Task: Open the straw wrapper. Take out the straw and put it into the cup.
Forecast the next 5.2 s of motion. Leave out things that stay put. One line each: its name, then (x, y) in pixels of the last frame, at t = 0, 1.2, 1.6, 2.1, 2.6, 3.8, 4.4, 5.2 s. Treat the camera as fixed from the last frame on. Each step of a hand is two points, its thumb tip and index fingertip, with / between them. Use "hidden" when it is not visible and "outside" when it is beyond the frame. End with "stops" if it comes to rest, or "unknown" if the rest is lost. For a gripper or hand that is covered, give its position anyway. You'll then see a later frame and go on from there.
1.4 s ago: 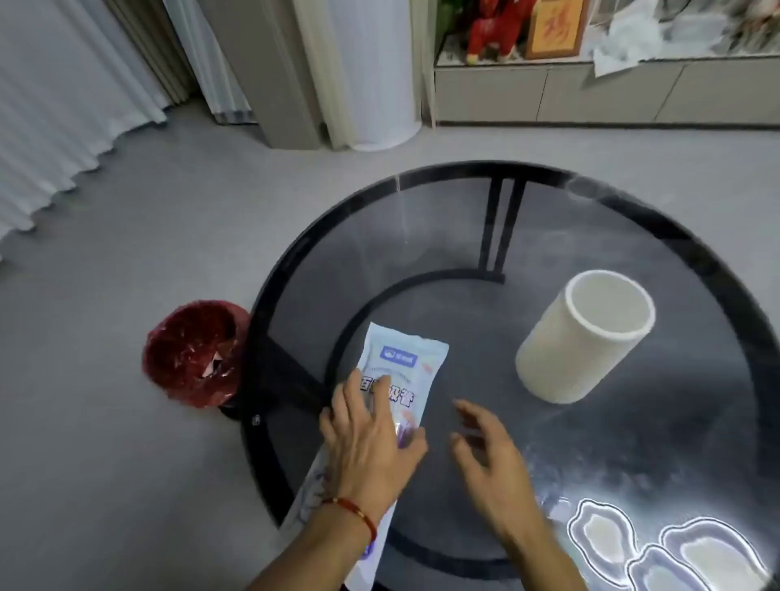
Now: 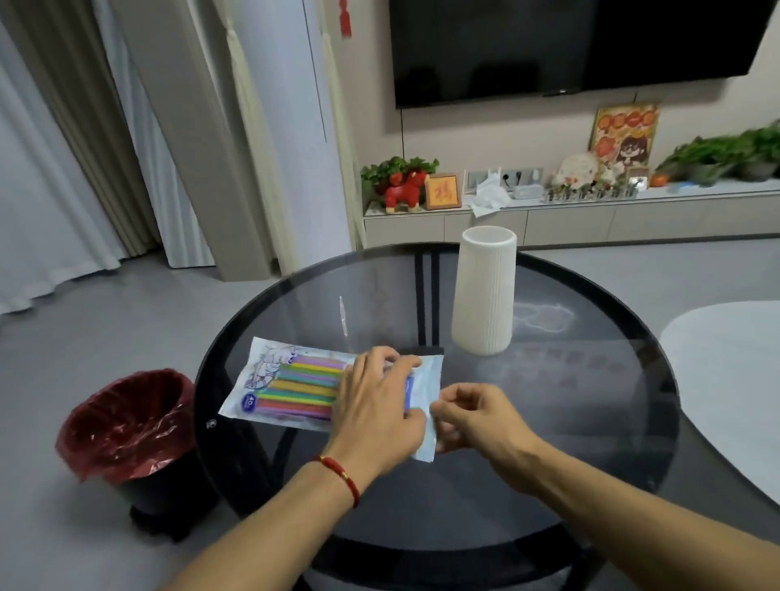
plastic straw package: (329, 392) (334, 402) (336, 407) (347, 409) (326, 407) (305, 426) (297, 428) (291, 437)
bunch of yellow, green and pink straws: hidden hidden hidden hidden hidden (450, 405) (462, 393) (490, 354)
left hand: (420, 407)/(417, 360) (426, 405)/(416, 416) (422, 419)/(423, 402) (443, 505)/(442, 385) (423, 438)/(425, 366) (421, 422)/(425, 387) (426, 406)/(419, 400) (421, 393)/(416, 390)
right hand: (430, 409)/(428, 418) (432, 411)/(428, 427) (432, 416)/(450, 431) (449, 414)/(470, 434) (424, 410)/(417, 397) (480, 398)/(484, 395) (459, 370)/(460, 379) (462, 343)/(461, 378)

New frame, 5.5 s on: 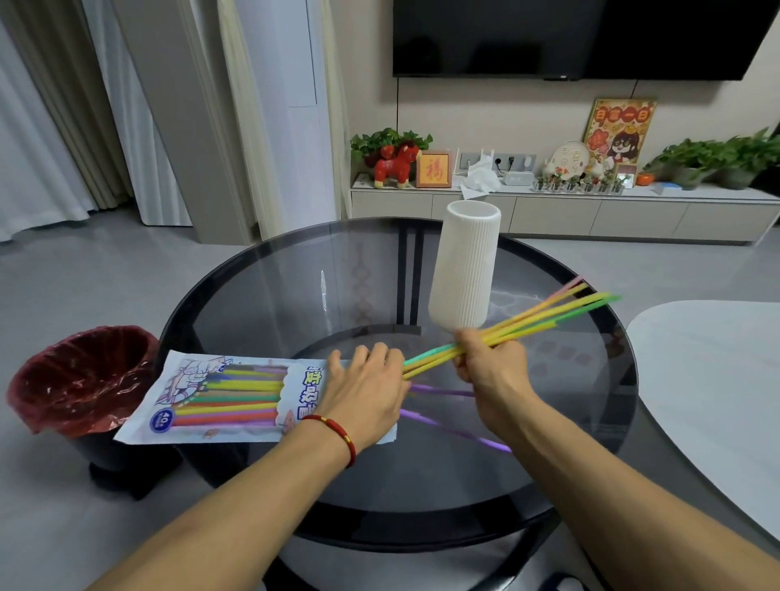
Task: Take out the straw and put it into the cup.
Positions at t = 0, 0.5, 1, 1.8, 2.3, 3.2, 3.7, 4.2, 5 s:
bunch of yellow, green and pink straws: (500, 334) (526, 324) (538, 201) (503, 227) (493, 239) (535, 265) (513, 258) (492, 259) (477, 268)
left hand: (403, 374)/(394, 368) (403, 380)/(403, 369) (401, 389)/(395, 355) (467, 387)/(437, 317) (444, 379)/(424, 324) (453, 339)/(450, 337) (434, 317)/(448, 329) (412, 316)/(427, 328) (398, 307)/(416, 325)
right hand: (459, 336)/(462, 344) (472, 331)/(462, 338) (510, 222)/(504, 255) (476, 248)/(455, 280) (457, 264)/(458, 292) (471, 282)/(470, 303) (435, 296)/(427, 319) (474, 220)/(464, 231) (473, 221)/(465, 241)

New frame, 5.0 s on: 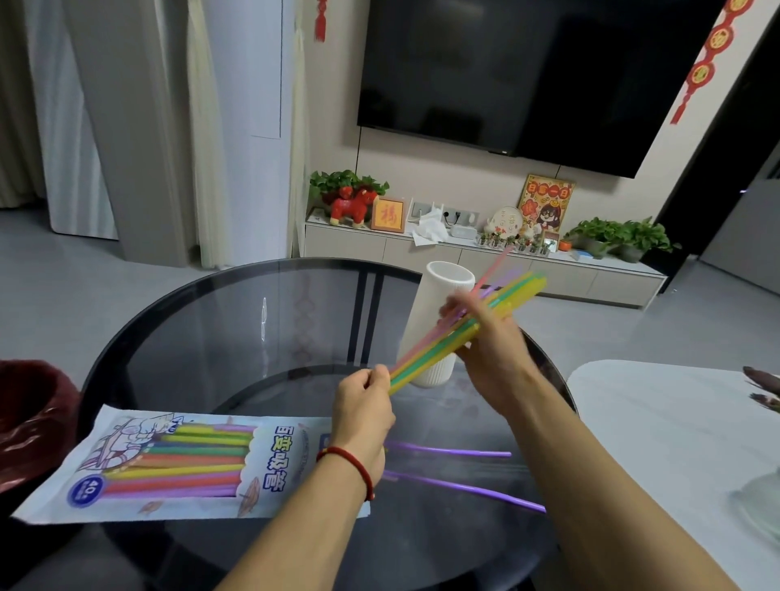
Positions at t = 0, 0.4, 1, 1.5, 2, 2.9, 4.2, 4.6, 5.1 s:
plastic straw package: (201, 468) (201, 468) (201, 468) (208, 458) (209, 468) (231, 459) (185, 481) stops
bunch of yellow, green and pink straws: (461, 331) (558, 241) (460, 263) (468, 262) stops
bunch of purple, yellow and green straws: hidden hidden hidden (388, 467) (404, 448) (394, 445) (498, 354) (534, 306) (478, 323)
left hand: (378, 363)/(395, 382) (359, 347)/(374, 353) (370, 392)/(374, 386) (360, 536)/(340, 402) (369, 536)/(355, 402) (382, 509)/(367, 388) (470, 373)/(457, 369) (500, 381)/(471, 332) (423, 422)/(416, 376)
right hand: (459, 287)/(449, 304) (531, 229)/(526, 239) (450, 244)/(463, 258) (397, 492)/(399, 423) (405, 455)/(414, 446) (372, 445)/(403, 447) (477, 377)/(488, 410) (494, 307)/(467, 313) (449, 323)/(436, 326)

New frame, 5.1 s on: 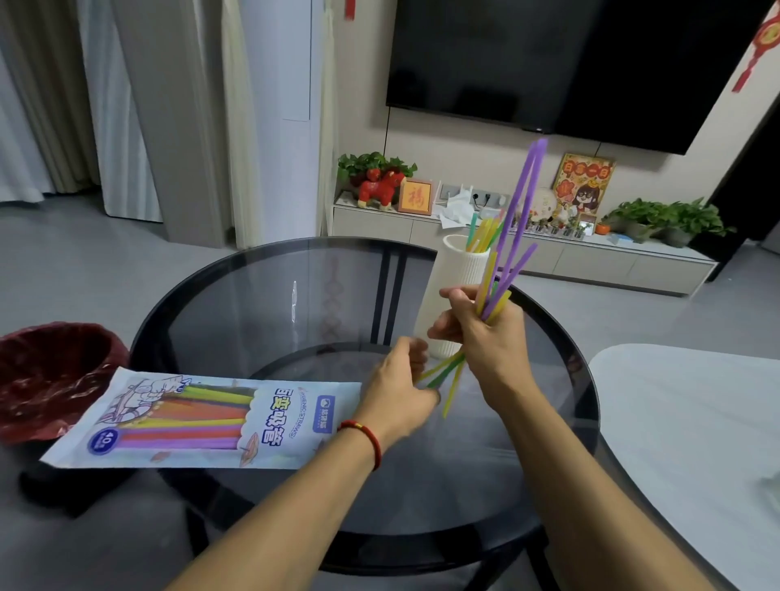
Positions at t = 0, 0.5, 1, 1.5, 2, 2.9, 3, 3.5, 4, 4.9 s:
plastic straw package: (213, 422) (213, 422) (213, 422) (213, 422) (213, 422) (237, 427) (242, 424) (239, 421) (246, 420) (251, 392)
bunch of purple, yellow and green straws: (490, 292) (472, 294) (467, 316) (467, 319) (470, 324) (614, 252) (617, 220) (495, 212) (480, 233) (480, 233)
left hand: (433, 386)/(429, 344) (454, 383)/(451, 386) (451, 356)/(456, 349) (479, 409)/(473, 379) (462, 386)/(462, 384) (406, 380)/(384, 354) (412, 376)/(393, 353) (403, 372)/(388, 361) (377, 471)/(364, 364) (338, 436)/(376, 353)
right hand: (460, 291)/(447, 295) (437, 294)/(426, 318) (427, 314)/(419, 328) (423, 317)/(422, 332) (430, 304)/(441, 351) (576, 224)/(555, 240) (578, 197)/(552, 216) (472, 187)/(485, 214) (483, 190)/(488, 171) (392, 389)/(385, 400)

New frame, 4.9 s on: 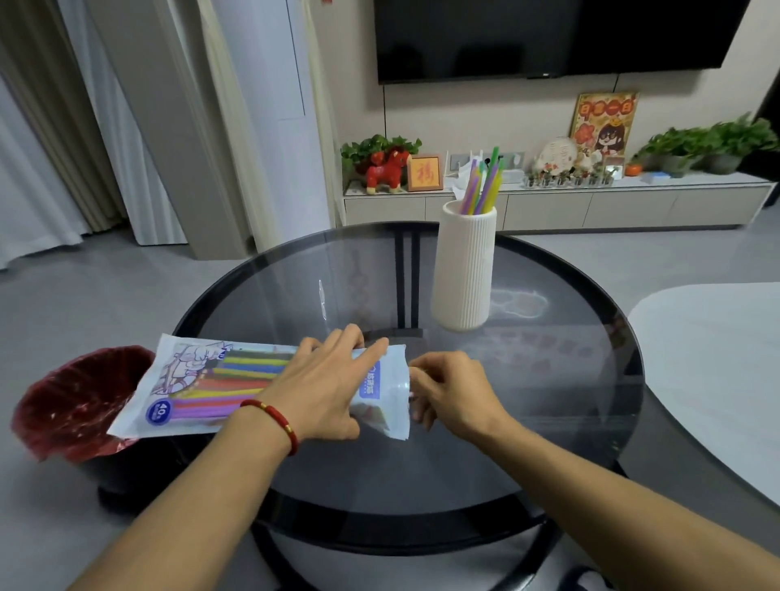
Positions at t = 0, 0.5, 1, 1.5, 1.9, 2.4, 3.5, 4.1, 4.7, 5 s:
plastic straw package: (268, 389) (273, 387) (271, 389) (270, 390) (262, 392) (261, 394) (245, 382) (247, 384) (267, 391) (275, 395)
bunch of blue, green and yellow straws: hidden (426, 355) (481, 326) (520, 308) (514, 310) (528, 305) (530, 115) (501, 155) (476, 190) (476, 190)
left hand: (361, 422)/(388, 334) (347, 415)/(380, 326) (442, 386)/(425, 320) (474, 383)/(459, 359) (425, 377)/(419, 366) (422, 389)/(418, 362) (420, 338)/(416, 310) (415, 350)/(404, 311) (355, 452)/(376, 348) (365, 418)/(396, 355)
right hand: (410, 368)/(405, 381) (451, 344)/(448, 348) (521, 289)/(518, 298) (473, 311)/(470, 335) (475, 306)/(470, 337) (484, 307)/(479, 337) (497, 142)/(474, 170) (456, 176)/(463, 156) (445, 374)/(435, 361) (423, 366)/(412, 383)

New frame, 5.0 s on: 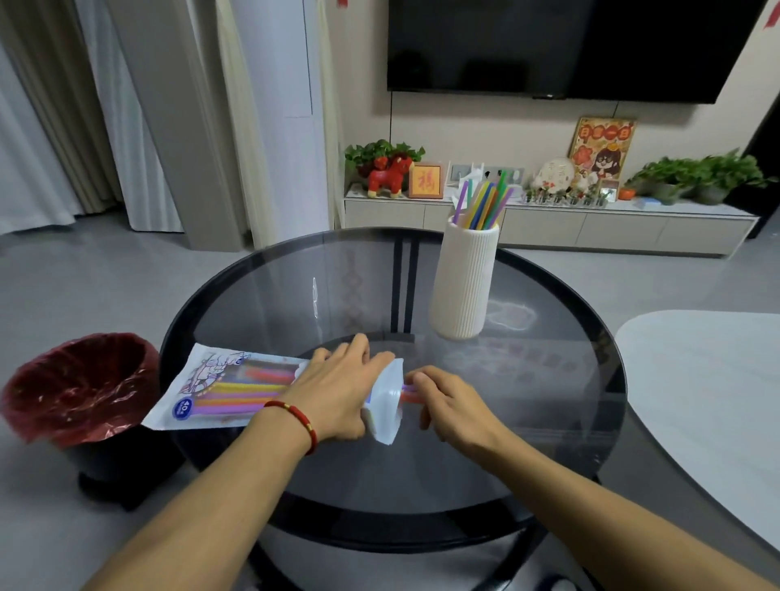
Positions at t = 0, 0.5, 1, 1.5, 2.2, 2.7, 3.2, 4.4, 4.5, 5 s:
plastic straw package: (278, 391) (272, 352) (273, 388) (260, 395) (252, 397) stops
bunch of red, blue and purple straws: (409, 395) (408, 418) (417, 382) (450, 364) (519, 337) (554, 297) (523, 296) (581, 230) (601, 201) (543, 131)
left hand: (361, 419)/(395, 360) (356, 415)/(408, 333) (340, 420)/(388, 332) (341, 441)/(379, 346) (478, 376)/(459, 306) (499, 353)/(496, 338) (411, 363)/(405, 290) (409, 360)/(408, 312) (409, 360)/(409, 310) (405, 345)/(400, 295)
right hand: (420, 371)/(408, 388) (403, 382)/(388, 400) (435, 372)/(432, 369) (514, 346)/(511, 343) (570, 328)/(563, 314) (483, 309)/(480, 329) (491, 296)/(489, 319) (528, 232)/(510, 251) (546, 199)/(527, 217) (504, 158)/(501, 189)

